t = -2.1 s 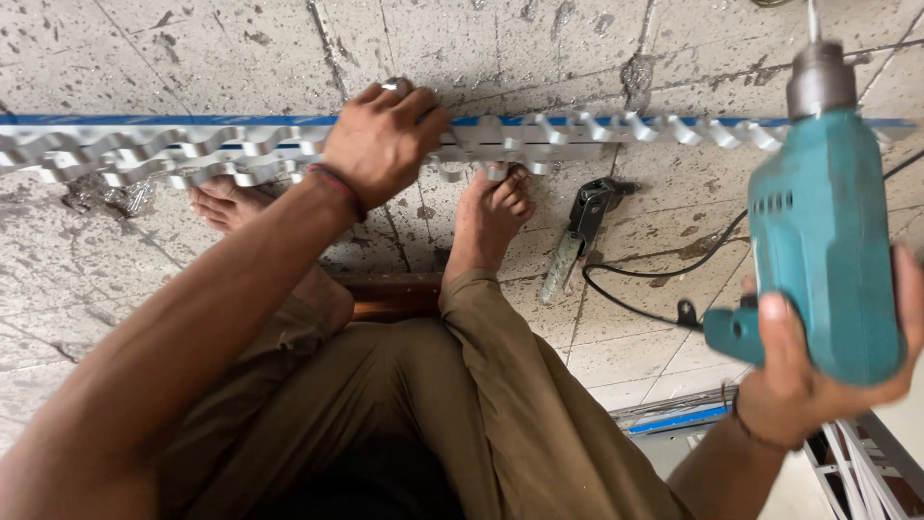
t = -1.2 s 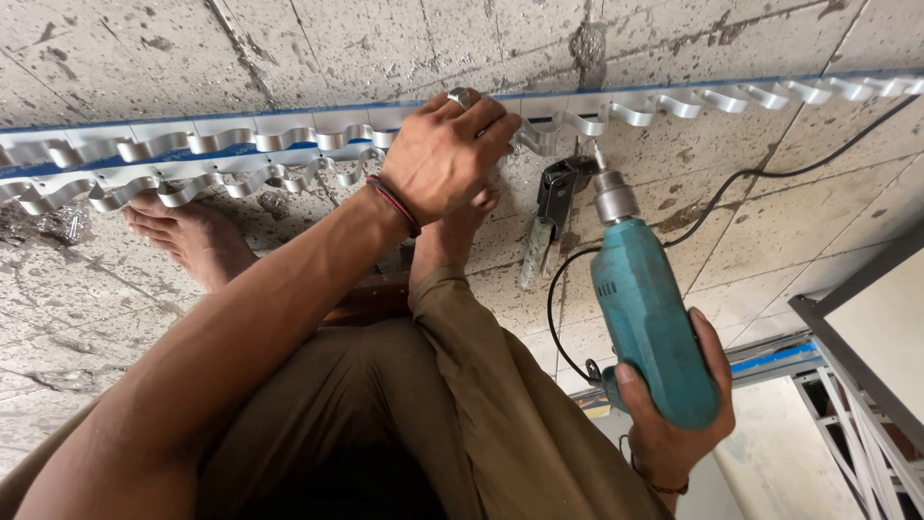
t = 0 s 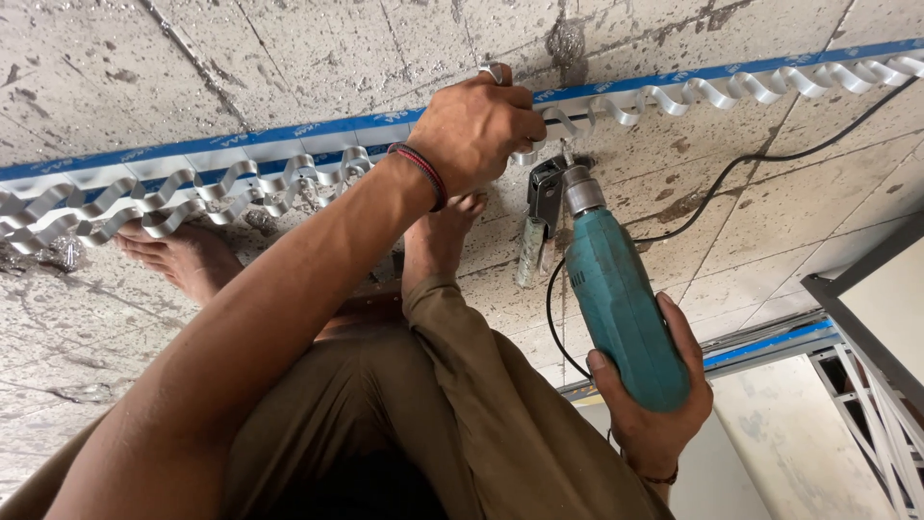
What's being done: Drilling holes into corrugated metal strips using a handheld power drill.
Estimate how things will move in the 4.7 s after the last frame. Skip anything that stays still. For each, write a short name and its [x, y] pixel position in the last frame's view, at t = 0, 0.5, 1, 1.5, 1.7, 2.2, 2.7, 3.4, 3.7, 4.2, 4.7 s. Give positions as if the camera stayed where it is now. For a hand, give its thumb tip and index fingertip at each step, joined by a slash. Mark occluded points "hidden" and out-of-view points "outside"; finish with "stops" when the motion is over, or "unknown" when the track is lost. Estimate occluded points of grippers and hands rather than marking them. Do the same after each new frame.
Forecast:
teal power drill: [621, 296] [630, 276] [642, 277] [619, 275] [628, 259] [635, 252] [625, 334] [579, 295] [582, 283] [557, 272] [543, 266]
long corrugated metal strip with blue film: [440, 130] [444, 136] [455, 140] [410, 138] [446, 128] [436, 130] [420, 128] [406, 136] [410, 130] [407, 130] [403, 124]
left hand: [527, 143]/[533, 139] [529, 131]/[543, 139] [547, 145]/[545, 143] [542, 147]/[544, 151] [554, 126]/[546, 148] [534, 120]/[547, 149] [460, 154]/[476, 118] [476, 140]/[484, 127] [479, 146]/[484, 123] [481, 138]/[484, 119] [476, 134]/[480, 114]
right hand: [596, 361]/[665, 303] [605, 337]/[670, 277] [619, 336]/[688, 263] [602, 338]/[659, 261] [615, 322]/[673, 238] [621, 313]/[678, 233] [602, 395]/[671, 330] [554, 357]/[619, 296] [555, 345]/[622, 280] [539, 331]/[593, 261] [535, 320]/[579, 245]

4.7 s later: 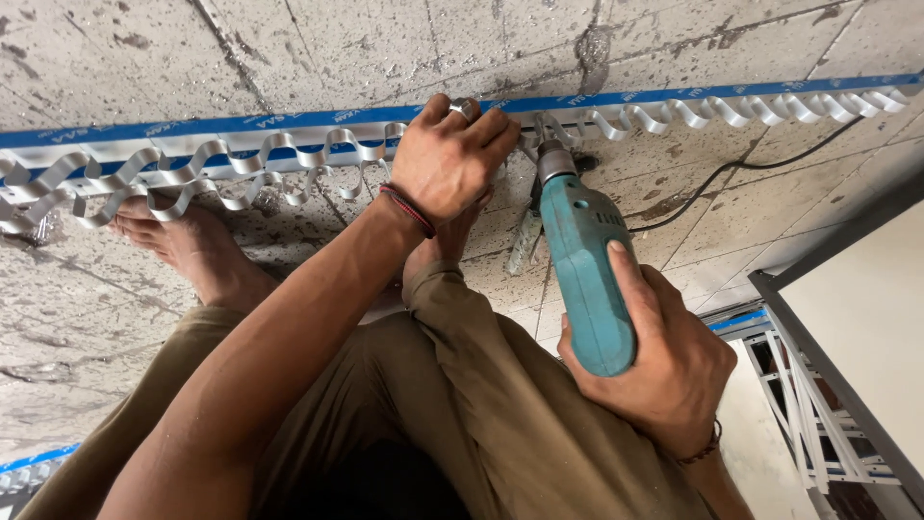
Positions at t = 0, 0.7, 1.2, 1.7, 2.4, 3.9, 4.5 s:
teal power drill: [586, 263] [589, 251] [712, 408] outside [769, 447] [578, 265] [556, 257]
long corrugated metal strip with blue film: [433, 127] [432, 124] [441, 132] [434, 153] [403, 148] [348, 132] [343, 129]
left hand: [505, 137]/[509, 118] [502, 135]/[509, 111] [513, 140]/[508, 127] [500, 170]/[507, 167] [484, 162]/[483, 155] [401, 142]/[396, 135] [412, 137]/[393, 137]
right hand: [574, 315]/[627, 242] [583, 303]/[621, 225] [669, 458]/[766, 413] [591, 422]/[653, 327] [591, 230]/[631, 179] [592, 317]/[604, 255] [575, 306]/[573, 240]

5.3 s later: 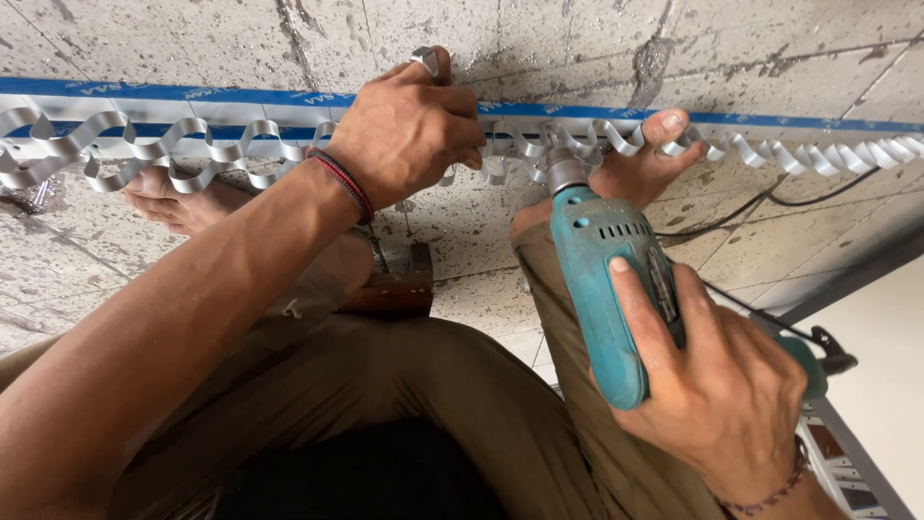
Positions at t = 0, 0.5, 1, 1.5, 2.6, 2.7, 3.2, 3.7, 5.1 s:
teal power drill: [614, 282] [627, 366] [576, 296] [556, 295] [583, 347] [659, 395] [923, 270] [923, 252] [491, 299]
long corrugated metal strip with blue film: [404, 126] [382, 130] [390, 129] [399, 131] [380, 145] [369, 142] [389, 159] [386, 156] [367, 140]
left hand: [472, 155]/[460, 143] [464, 155]/[459, 160] [465, 153]/[462, 152] [466, 152]/[465, 150] [447, 166]/[452, 161] [446, 173]/[451, 166] [395, 172]/[418, 151] [408, 162]/[427, 142] [400, 147]/[397, 136]
right hand: [634, 330]/[623, 260] [642, 446]/[659, 351] [597, 357]/[602, 277] [574, 347]/[568, 271] [582, 406]/[627, 331] [642, 451]/[711, 380] [891, 323]/outside [905, 313]/outside [523, 371]/[500, 269]

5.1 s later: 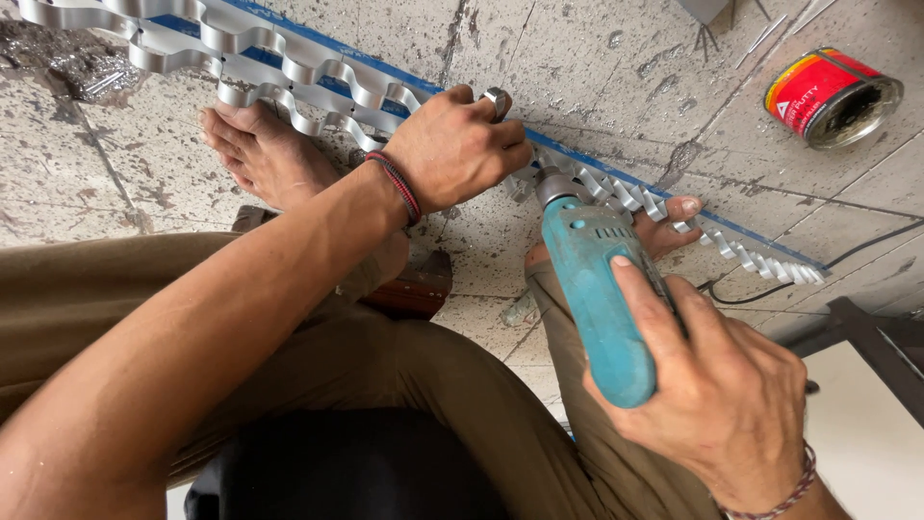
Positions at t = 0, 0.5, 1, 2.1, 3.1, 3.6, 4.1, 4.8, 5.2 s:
teal power drill: [599, 289] [579, 279] [580, 290] [548, 284] [534, 268] [609, 345] [906, 301] [701, 373] [533, 301]
long corrugated metal strip with blue film: [484, 140] [481, 134] [488, 128] [507, 130] [493, 119] [485, 131] [527, 161] [502, 162] [483, 143]
left hand: [513, 154]/[510, 144] [506, 149]/[503, 143] [512, 145]/[515, 138] [490, 129]/[484, 120] [477, 127]/[480, 115] [469, 125]/[471, 118] [443, 133]/[464, 107] [426, 124]/[448, 121] [420, 125]/[435, 111]
right hand: [605, 357]/[629, 263] [594, 340]/[586, 248] [572, 345]/[608, 262] [542, 338]/[573, 266] [549, 312]/[549, 227] [604, 409]/[668, 313] [852, 337]/outside [683, 441]/[763, 367] [547, 360]/[559, 285]

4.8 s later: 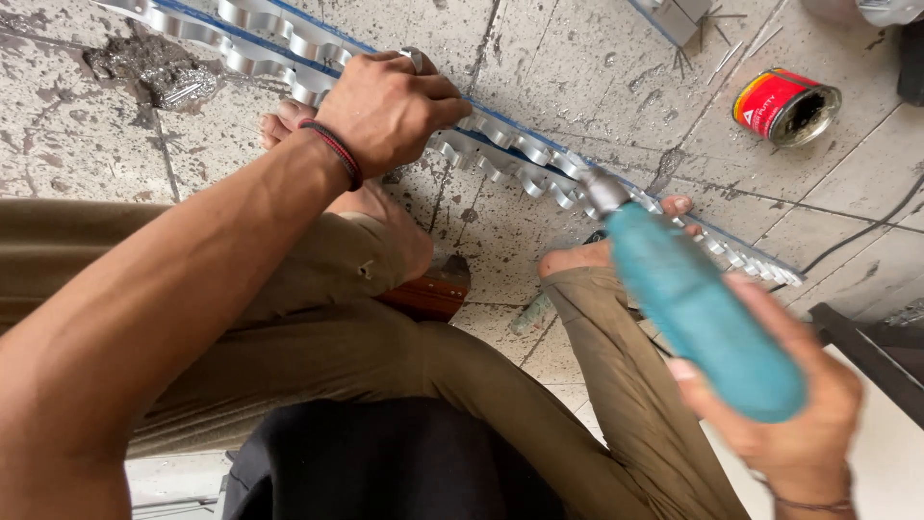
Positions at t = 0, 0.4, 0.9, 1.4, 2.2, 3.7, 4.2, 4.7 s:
teal power drill: [696, 303] [546, 233] [534, 210] [486, 198] [524, 271] [422, 175] [429, 176] [433, 263]
long corrugated metal strip with blue film: [513, 137] [497, 121] [490, 113] [482, 107] [476, 117] [469, 92] [460, 98] [440, 105]
left hand: [450, 103]/[467, 103] [443, 108]/[456, 96] [445, 106]/[440, 100] [441, 107]/[440, 95] [429, 114]/[438, 92] [383, 90]/[398, 73] [380, 88]/[391, 76] [365, 95]/[376, 72]
right hand: [685, 371]/[748, 286] [559, 293]/[569, 206] [547, 268]/[551, 179] [502, 261]/[484, 161] [548, 350]/[535, 244] [444, 236]/[410, 133] [451, 235]/[422, 133] [467, 331]/[434, 237]

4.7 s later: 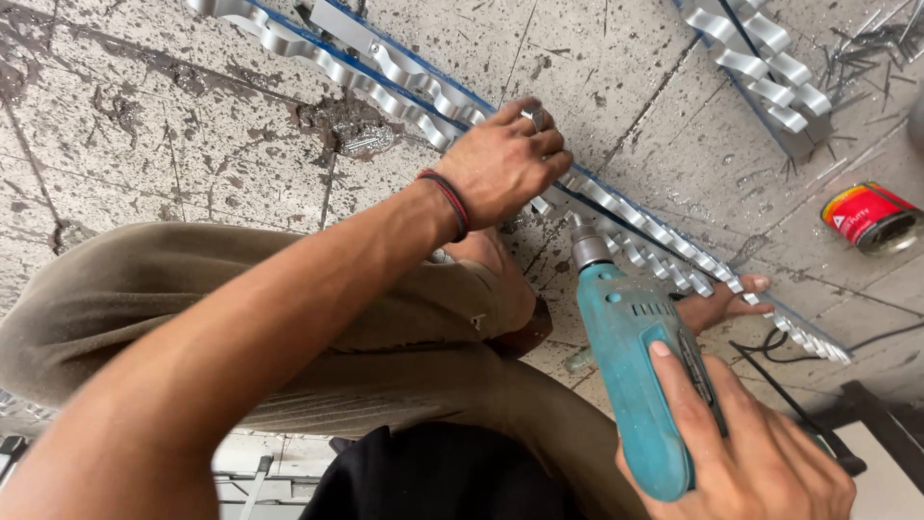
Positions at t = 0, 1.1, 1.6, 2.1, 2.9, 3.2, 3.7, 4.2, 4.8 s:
teal power drill: [640, 364] [591, 279] [573, 269] [581, 276] [559, 301] [550, 285] [544, 271] [520, 254] [535, 260]
long corrugated metal strip with blue film: [614, 202] [593, 186] [584, 176] [602, 198] [580, 193] [575, 186] [568, 183] [563, 169] [563, 188]
left hand: [544, 177]/[560, 161] [524, 155]/[528, 151] [519, 152]/[518, 146] [520, 160]/[521, 153] [496, 146]/[492, 137] [490, 137]/[489, 133] [487, 137]/[484, 137] [483, 134]/[477, 134] [480, 140]/[477, 141]
right hand: [657, 426]/[662, 351] [596, 342]/[612, 256] [592, 329]/[577, 238] [562, 345]/[587, 241] [569, 361]/[584, 284] [560, 349]/[567, 265] [552, 340]/[561, 247] [536, 316]/[511, 225] [534, 345]/[527, 219]

